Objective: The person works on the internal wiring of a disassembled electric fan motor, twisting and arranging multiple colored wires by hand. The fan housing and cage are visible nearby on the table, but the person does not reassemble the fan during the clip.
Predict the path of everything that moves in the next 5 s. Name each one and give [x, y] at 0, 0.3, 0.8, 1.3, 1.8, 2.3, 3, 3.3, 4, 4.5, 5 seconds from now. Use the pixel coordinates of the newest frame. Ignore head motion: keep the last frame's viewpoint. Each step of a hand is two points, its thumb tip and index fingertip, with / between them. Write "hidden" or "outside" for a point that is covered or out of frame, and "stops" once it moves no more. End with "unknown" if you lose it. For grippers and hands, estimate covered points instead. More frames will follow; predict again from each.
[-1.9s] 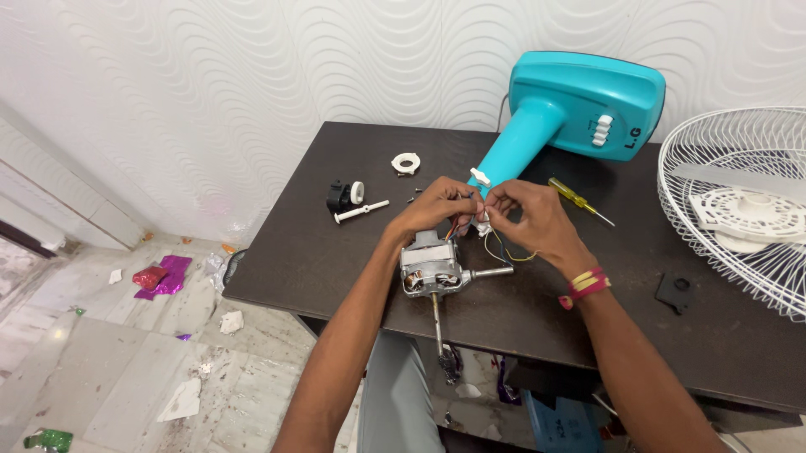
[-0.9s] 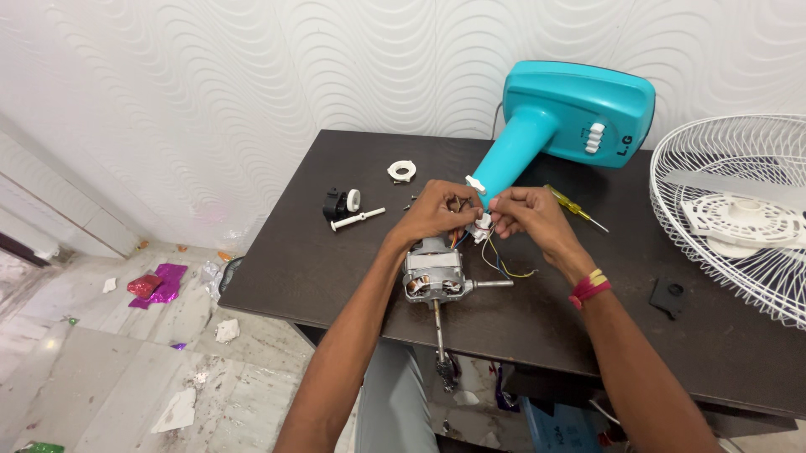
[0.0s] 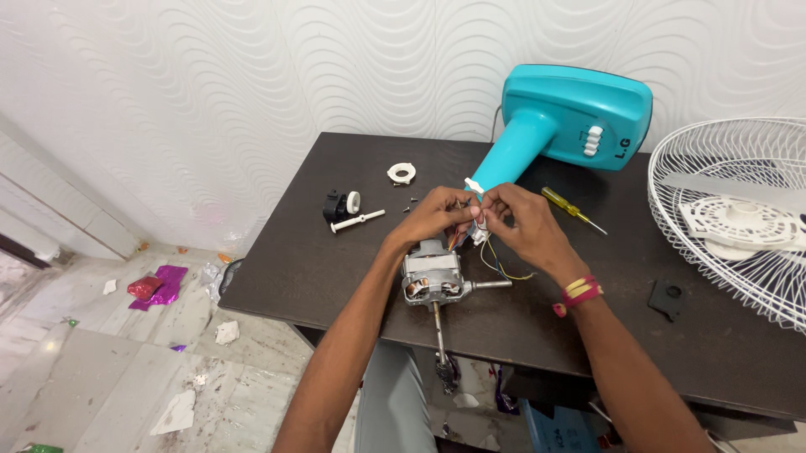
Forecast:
right hand: [484, 213]/[485, 206] [483, 210]/[486, 200] [496, 205]/[492, 208] [489, 210]/[487, 216] [485, 216]/[485, 208] [483, 216]/[482, 204] [485, 208]/[484, 202] [498, 191]/[488, 208] [488, 208]/[485, 215] [486, 207]/[485, 214] [496, 198]/[493, 205]

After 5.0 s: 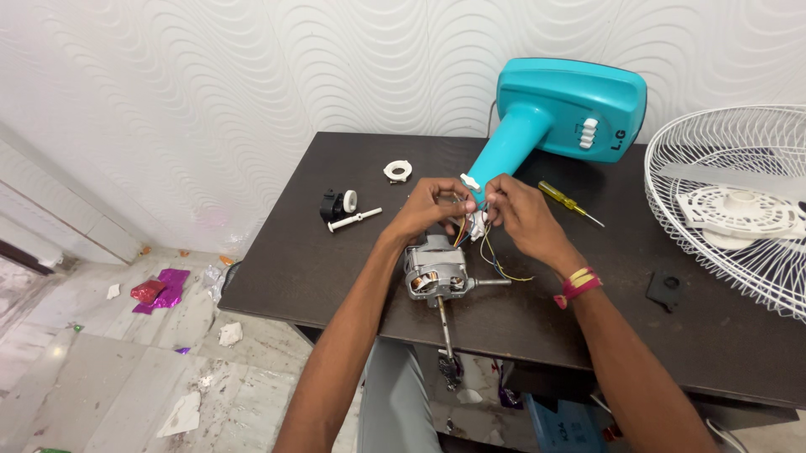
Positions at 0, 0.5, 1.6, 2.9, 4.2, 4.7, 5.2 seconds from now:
right hand: [492, 193]/[490, 200] [496, 196]/[497, 202] [502, 186]/[499, 198] [500, 208]/[500, 201] [473, 216]/[494, 206] [476, 210]/[501, 201] [475, 206]/[476, 194]

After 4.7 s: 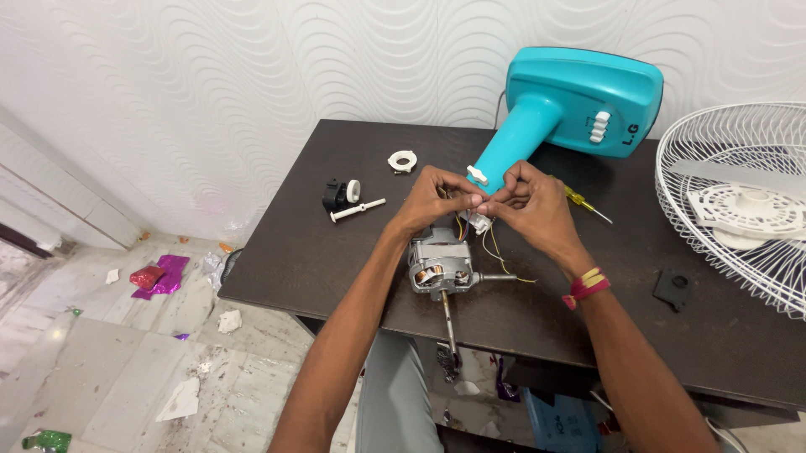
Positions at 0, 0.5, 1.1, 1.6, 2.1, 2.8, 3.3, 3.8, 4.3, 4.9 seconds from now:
right hand: [484, 203]/[510, 194] [484, 199]/[486, 187] [486, 201]/[491, 193] [491, 197]/[491, 193] [492, 195]/[486, 185] [491, 198]/[492, 193] [493, 206]/[486, 199] [490, 198]/[491, 193] [490, 201]/[489, 208] [507, 181]/[502, 177]

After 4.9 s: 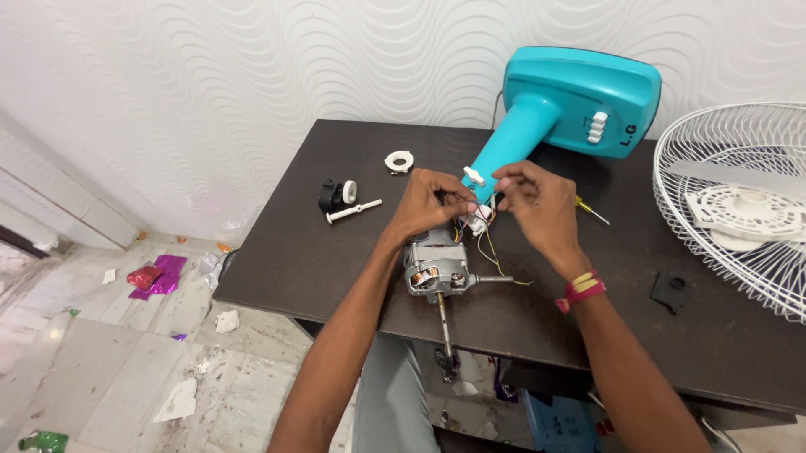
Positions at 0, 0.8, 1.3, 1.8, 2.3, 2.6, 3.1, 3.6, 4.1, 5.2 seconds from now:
right hand: [504, 180]/[499, 176] [482, 203]/[484, 196] [482, 201]/[476, 209] [479, 213]/[482, 199] [477, 202]/[484, 209] [491, 195]/[486, 190] [480, 205]/[483, 198] [481, 205]/[482, 199] [481, 214]/[486, 217] [480, 216]/[488, 211]

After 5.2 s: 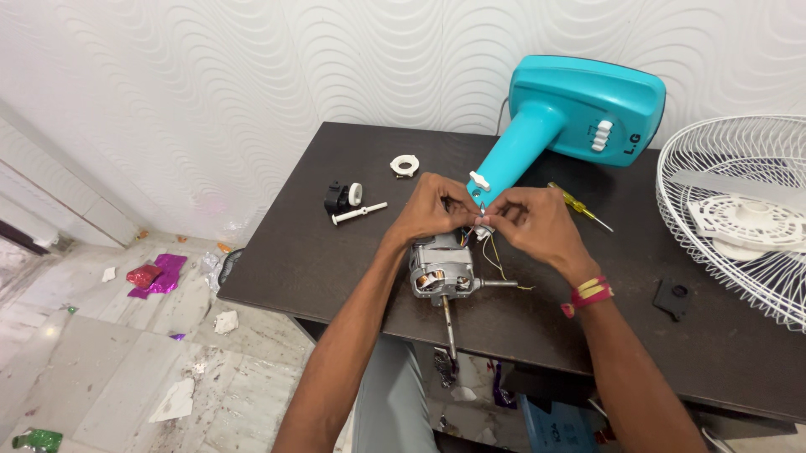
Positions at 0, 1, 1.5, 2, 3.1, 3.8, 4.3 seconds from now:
right hand: [487, 220]/[494, 216] [486, 216]/[486, 206] [491, 215]/[491, 207] [487, 209]/[482, 221] [485, 213]/[489, 209] [485, 212]/[490, 209] [492, 203]/[491, 212]

